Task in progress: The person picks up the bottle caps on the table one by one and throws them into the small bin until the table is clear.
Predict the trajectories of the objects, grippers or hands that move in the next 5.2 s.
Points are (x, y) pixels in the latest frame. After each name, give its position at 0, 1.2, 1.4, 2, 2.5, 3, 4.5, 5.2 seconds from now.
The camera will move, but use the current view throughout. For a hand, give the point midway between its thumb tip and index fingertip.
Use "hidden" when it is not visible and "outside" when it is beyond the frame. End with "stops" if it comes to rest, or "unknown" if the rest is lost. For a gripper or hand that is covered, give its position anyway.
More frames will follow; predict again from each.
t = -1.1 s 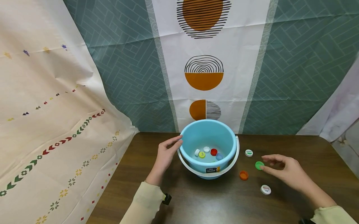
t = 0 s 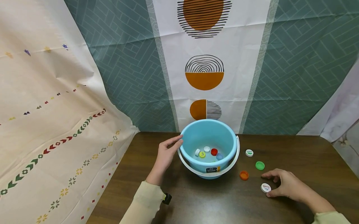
white bottle cap with red print: (266, 188) (266, 183) (267, 179) (261, 161) (258, 148) (250, 136) (222, 122) (210, 123)
right hand: (262, 186) (264, 185) (265, 181) (259, 163) (256, 150) (248, 138) (219, 123) (207, 125)

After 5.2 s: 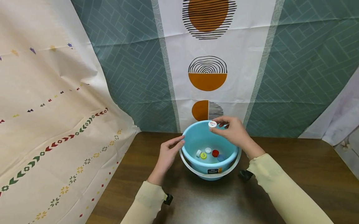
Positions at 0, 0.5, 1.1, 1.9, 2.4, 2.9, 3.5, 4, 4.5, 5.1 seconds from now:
white bottle cap with red print: (213, 124) (209, 126) (209, 140) hidden hidden hidden hidden hidden hidden hidden
right hand: (210, 126) (207, 127) (207, 126) (219, 124) (242, 129) (257, 142) (260, 158) (259, 166) (258, 169) (258, 169)

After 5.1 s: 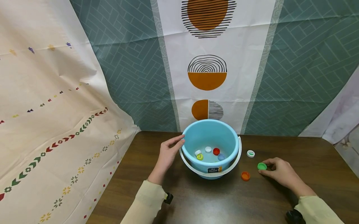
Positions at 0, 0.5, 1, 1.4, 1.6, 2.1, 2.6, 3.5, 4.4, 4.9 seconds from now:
green bottle cap: (262, 166) (264, 163) (264, 155) (262, 146) (258, 142) (244, 132) (236, 125) (212, 128) (205, 159) (205, 159)
right hand: (258, 169) (261, 165) (262, 156) (261, 148) (255, 144) (241, 133) (233, 126) (209, 130) (208, 128) (218, 124)

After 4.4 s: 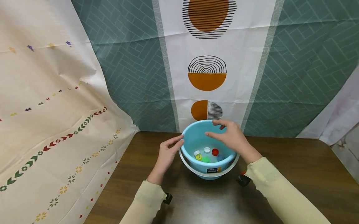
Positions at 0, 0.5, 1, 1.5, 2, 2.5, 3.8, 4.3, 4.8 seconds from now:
white bottle cap with green logo: (249, 154) (249, 154) (249, 154) (249, 154) (249, 154) (249, 155) (253, 141) (249, 132) (240, 124)
right hand: (208, 128) (218, 125) (243, 128) (250, 140) (246, 151) (246, 155) (252, 142) (248, 132) (238, 125)

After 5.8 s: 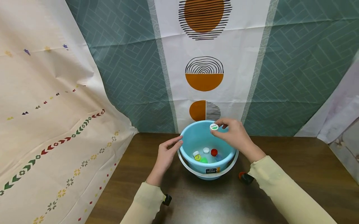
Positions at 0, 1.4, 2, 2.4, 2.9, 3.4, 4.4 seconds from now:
white bottle cap with green logo: (214, 127) (211, 156) stops
right hand: (211, 129) (206, 132) (220, 131) (239, 132) (249, 149) (244, 164) (239, 173)

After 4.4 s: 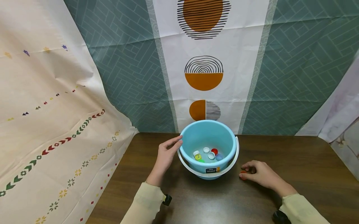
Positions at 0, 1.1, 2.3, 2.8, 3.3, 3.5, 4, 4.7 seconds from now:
orange bottle cap: (243, 174) (249, 163) (246, 132) (238, 125) (225, 124) (220, 125) (210, 130) (204, 134)
right hand: (240, 172) (247, 164) (244, 132) (236, 125) (224, 125) (219, 127) (208, 132) (203, 135)

